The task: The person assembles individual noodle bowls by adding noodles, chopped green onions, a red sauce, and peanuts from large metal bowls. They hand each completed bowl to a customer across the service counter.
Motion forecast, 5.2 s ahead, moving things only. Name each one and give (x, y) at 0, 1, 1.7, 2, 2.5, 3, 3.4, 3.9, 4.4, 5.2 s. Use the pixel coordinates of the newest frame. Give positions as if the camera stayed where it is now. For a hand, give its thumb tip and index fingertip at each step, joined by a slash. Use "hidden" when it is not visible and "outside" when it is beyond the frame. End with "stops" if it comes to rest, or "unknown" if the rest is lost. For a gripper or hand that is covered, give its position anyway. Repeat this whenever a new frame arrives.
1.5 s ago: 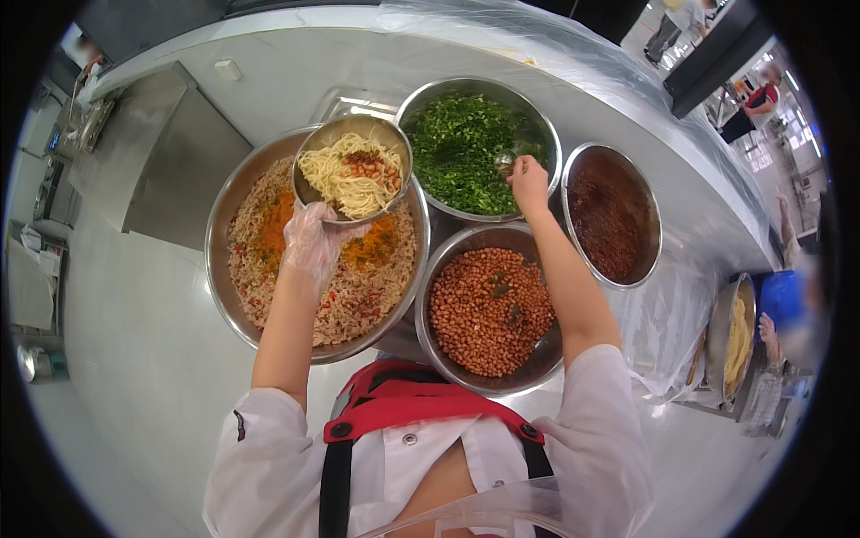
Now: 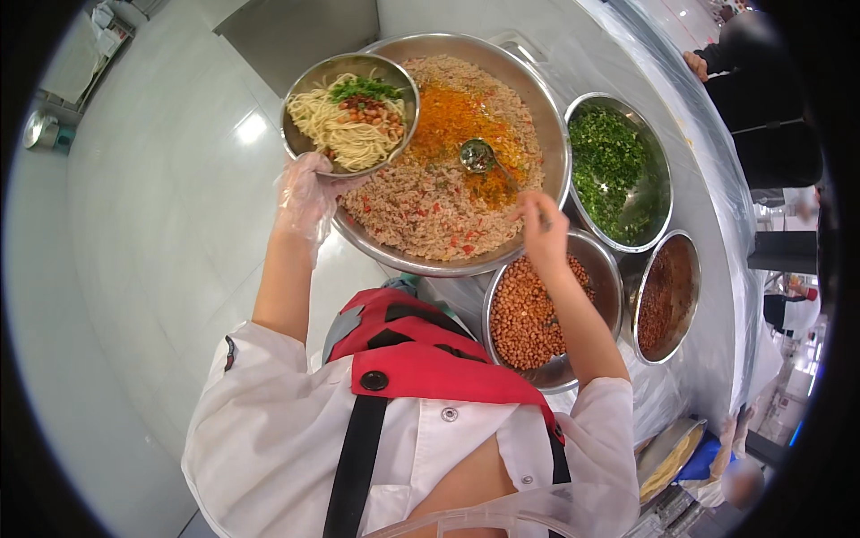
small steel bowl of noodles: (349, 116) (459, 135) (711, 98) (746, 115) (749, 107) hidden hidden hidden hidden hidden
metal ladle: (492, 164) (521, 140) (628, 281) (583, 332) (563, 334) (559, 326) (546, 329) (543, 335) (550, 338) (498, 200)
left hand: (328, 164)/(334, 134) (427, 176)/(428, 142) (629, 66)/(634, 76) (705, 72)/(705, 84) (715, 72)/(709, 76) (637, 225)/(646, 221) (539, 210)/(556, 202) (467, 287)/(471, 296) (436, 306)/(441, 316) (320, 180)/(323, 163)
right hand: (526, 200)/(521, 197) (539, 242)/(529, 218) (650, 344)/(644, 335) (594, 379)/(590, 373) (575, 376)/(570, 369) (569, 366)/(564, 361) (551, 359)/(548, 354) (538, 361)/(537, 356) (551, 371)/(548, 363) (520, 252)/(517, 247)

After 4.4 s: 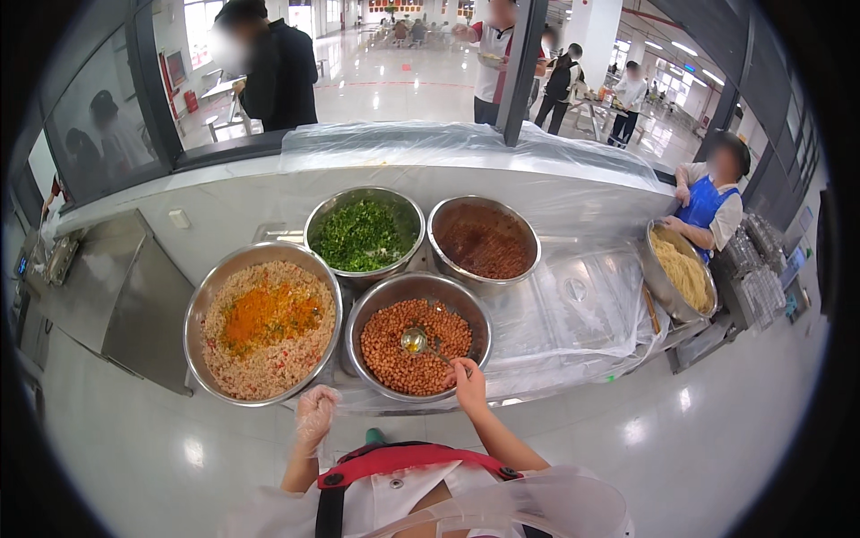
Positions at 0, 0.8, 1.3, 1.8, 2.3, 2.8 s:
metal ladle: (429, 350) (302, 319) (291, 335) (279, 265) (274, 180) (258, 173)
left hand: (328, 400)/(336, 403) (217, 390)/(211, 379) (217, 389)/(204, 390) (218, 388)/(201, 386) (220, 391)/(203, 388) (224, 392)/(210, 392)
right hand: (457, 363)/(452, 362) (334, 328)/(334, 328) (317, 301)/(315, 309) (308, 217)/(307, 227) (310, 139)/(306, 146) (300, 207)/(287, 200)

